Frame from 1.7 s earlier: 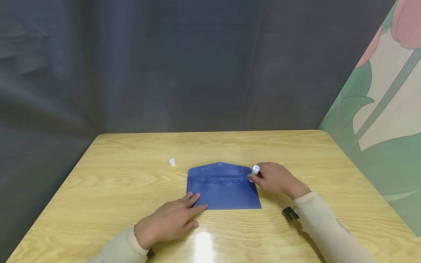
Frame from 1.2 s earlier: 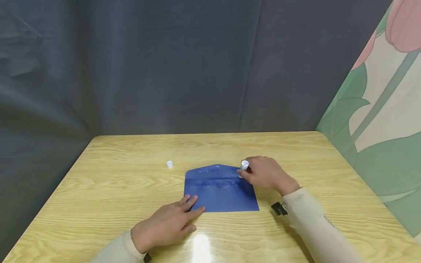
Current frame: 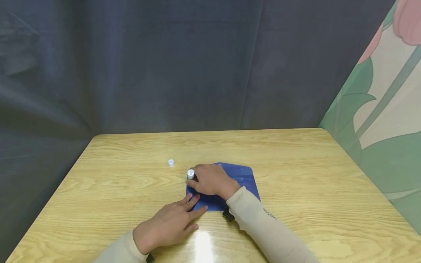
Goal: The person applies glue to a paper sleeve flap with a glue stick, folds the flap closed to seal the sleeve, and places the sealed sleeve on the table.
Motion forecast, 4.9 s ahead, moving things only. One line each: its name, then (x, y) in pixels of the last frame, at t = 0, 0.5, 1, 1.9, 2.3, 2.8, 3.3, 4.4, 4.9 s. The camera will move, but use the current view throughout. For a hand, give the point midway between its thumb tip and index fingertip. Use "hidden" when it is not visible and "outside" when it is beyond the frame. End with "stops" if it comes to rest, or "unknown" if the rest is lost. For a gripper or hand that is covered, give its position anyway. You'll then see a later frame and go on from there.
white and green glue stick: (190, 176) (191, 176) (211, 175) (254, 175) (256, 174) (257, 174) (258, 168) (193, 176) (195, 174)
right hand: (196, 183) (196, 182) (216, 183) (259, 182) (262, 182) (261, 180) (263, 174) (198, 182) (197, 178)

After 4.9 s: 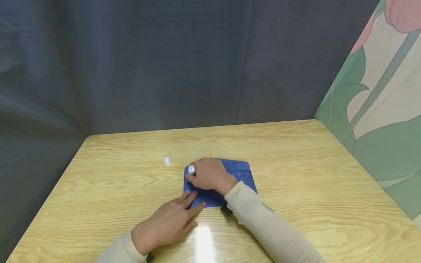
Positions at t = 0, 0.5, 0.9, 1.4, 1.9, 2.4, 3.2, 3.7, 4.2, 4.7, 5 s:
white and green glue stick: (191, 172) (210, 171) (235, 171) (252, 170) (254, 166) (243, 180) (242, 208) (239, 215) stops
left hand: (206, 213) (206, 213) (205, 213) (206, 213) (206, 213) (206, 213) (207, 213) (201, 187) (199, 177) (202, 177) (201, 181)
right hand: (194, 175) (216, 178) (241, 177) (259, 176) (258, 172) (249, 186) (246, 210) (243, 218) stops

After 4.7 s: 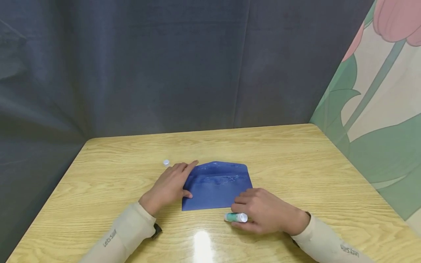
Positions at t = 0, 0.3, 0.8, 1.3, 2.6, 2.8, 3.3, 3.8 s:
white and green glue stick: (236, 217) (235, 215) (234, 215) (235, 192) (239, 189) (239, 187) stops
left hand: (201, 179) (200, 182) (198, 190) (199, 190) (230, 190) (228, 190) (213, 190) (192, 188)
right hand: (241, 221) (240, 219) (238, 217) (238, 198) (239, 186) stops

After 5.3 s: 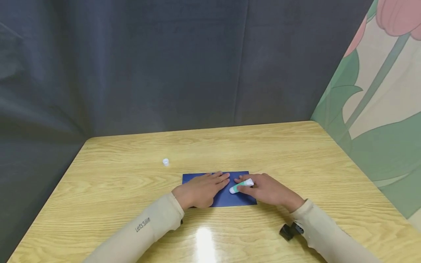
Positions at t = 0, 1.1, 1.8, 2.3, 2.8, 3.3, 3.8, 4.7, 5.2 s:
white and green glue stick: (241, 186) (241, 187) (233, 197) (223, 219) (222, 223) (225, 220) (229, 215) (229, 213) (230, 211)
left hand: (228, 187) (187, 187) (197, 189) (202, 193) (204, 192) (216, 192) (220, 193) (241, 187) (239, 185)
right hand: (241, 183) (239, 185) (235, 197) (228, 220) (228, 223) (227, 220) (231, 215) (233, 216) (234, 211)

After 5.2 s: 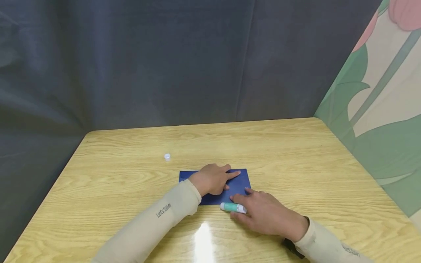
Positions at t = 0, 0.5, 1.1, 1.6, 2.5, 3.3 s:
blue paper envelope: (215, 187) (215, 189) (215, 186) (216, 175) stops
white and green glue stick: (233, 207) (233, 206) (232, 205) (233, 195) (228, 213) (227, 215)
left hand: (241, 182) (225, 181) (223, 188) (230, 178) (219, 174) (215, 177)
right hand: (236, 207) (236, 207) (235, 205) (238, 196) (228, 213) (228, 216)

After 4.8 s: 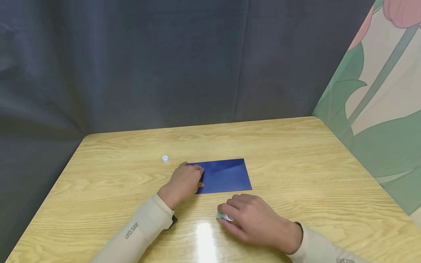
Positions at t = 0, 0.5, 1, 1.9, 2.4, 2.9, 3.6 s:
left hand: (209, 179) (205, 179) (203, 177) (204, 178) (200, 178) stops

